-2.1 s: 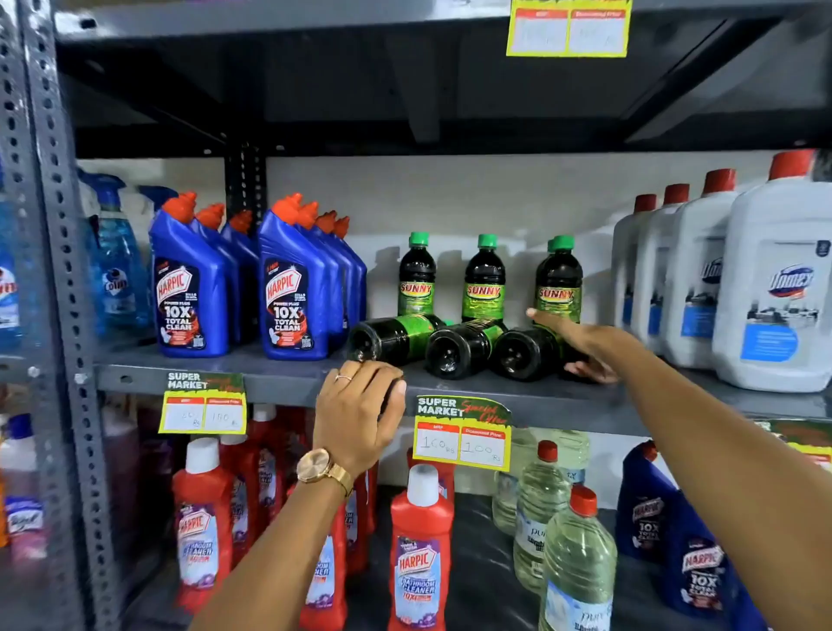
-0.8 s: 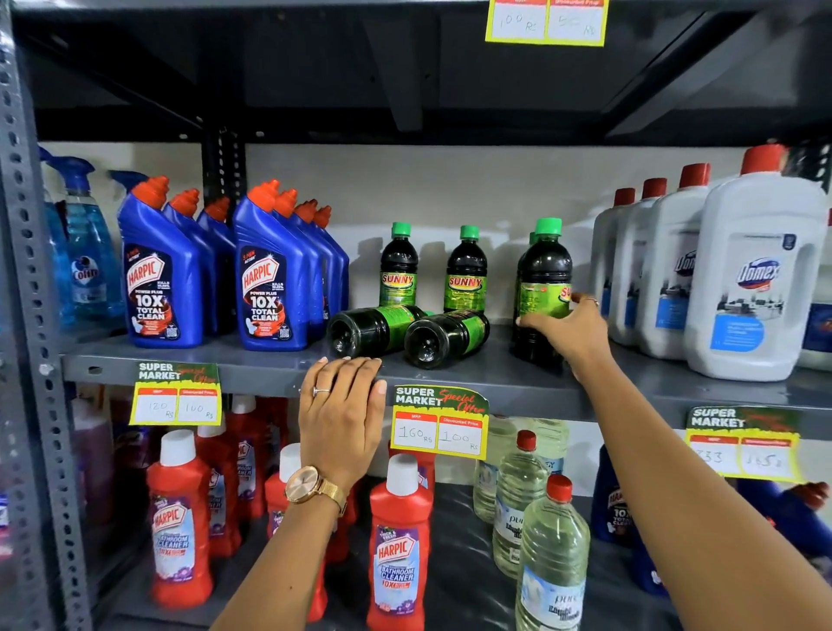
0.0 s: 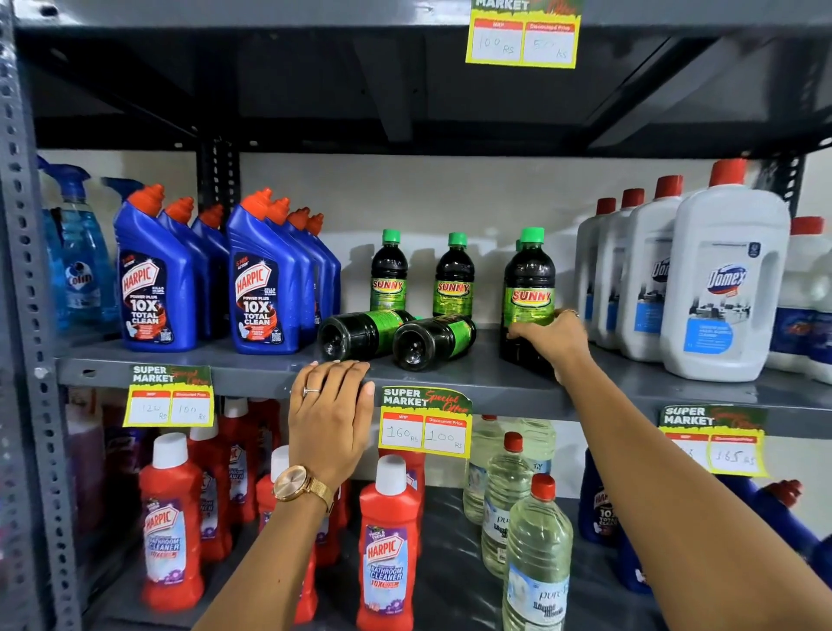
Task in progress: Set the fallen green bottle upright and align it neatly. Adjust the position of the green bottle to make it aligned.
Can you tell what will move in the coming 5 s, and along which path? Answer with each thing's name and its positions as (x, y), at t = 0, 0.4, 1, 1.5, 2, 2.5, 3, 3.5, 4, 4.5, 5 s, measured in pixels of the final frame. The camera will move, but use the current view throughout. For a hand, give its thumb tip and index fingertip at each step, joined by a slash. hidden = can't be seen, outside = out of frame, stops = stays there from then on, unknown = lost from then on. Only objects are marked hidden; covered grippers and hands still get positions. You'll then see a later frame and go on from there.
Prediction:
dark Sunny bottle with green cap and label: (433, 341) (433, 341) (433, 341) (429, 342) (460, 292) (446, 295) (450, 294) (452, 295) (452, 295) (447, 294) (442, 294)
left hand: (363, 380)/(360, 368) (363, 381)/(360, 369) (367, 386)/(364, 368) (316, 371)/(298, 369) (319, 375)/(299, 366) (317, 374)/(299, 367) (316, 375)/(300, 370) stops
right hand: (504, 330)/(533, 324) (506, 326)/(539, 326) (515, 329)/(558, 324) (409, 303)/(448, 339) (436, 296)/(496, 294) (431, 331)/(446, 323) (423, 330)/(479, 303) (418, 333)/(471, 317) (417, 335)/(474, 320) (405, 308)/(498, 285) (332, 288)/(395, 327)

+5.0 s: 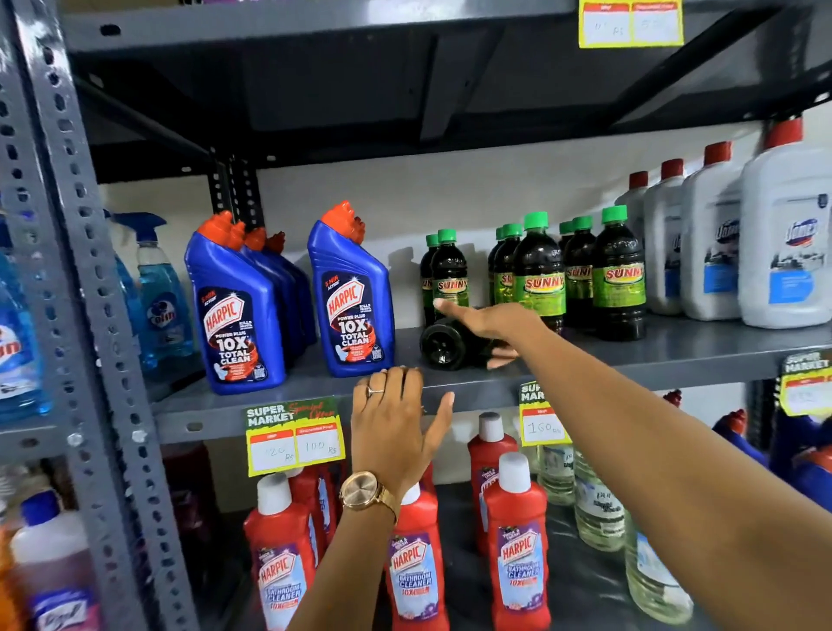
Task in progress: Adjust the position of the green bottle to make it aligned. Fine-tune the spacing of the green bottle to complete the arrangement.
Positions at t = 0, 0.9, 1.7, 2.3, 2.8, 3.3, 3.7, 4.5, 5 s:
dark Sunny bottle with green cap and label: (458, 341) (468, 291) (458, 291) (457, 291) (459, 290) (457, 293) (458, 294) (456, 295) (468, 288)
left hand: (443, 391)/(414, 386) (443, 390)/(414, 383) (443, 390)/(417, 382) (445, 389)/(418, 382) (444, 373)/(418, 384) (484, 349)/(424, 319) (489, 351)/(459, 329) (486, 352)/(452, 330) (535, 319)/(533, 322)
right hand: (432, 295)/(481, 326) (448, 327)/(481, 312) (451, 339)/(470, 313) (434, 336)/(479, 313) (439, 339)/(471, 324) (529, 340)/(566, 325) (523, 341)/(542, 322) (527, 337)/(548, 316) (629, 310)/(655, 303)

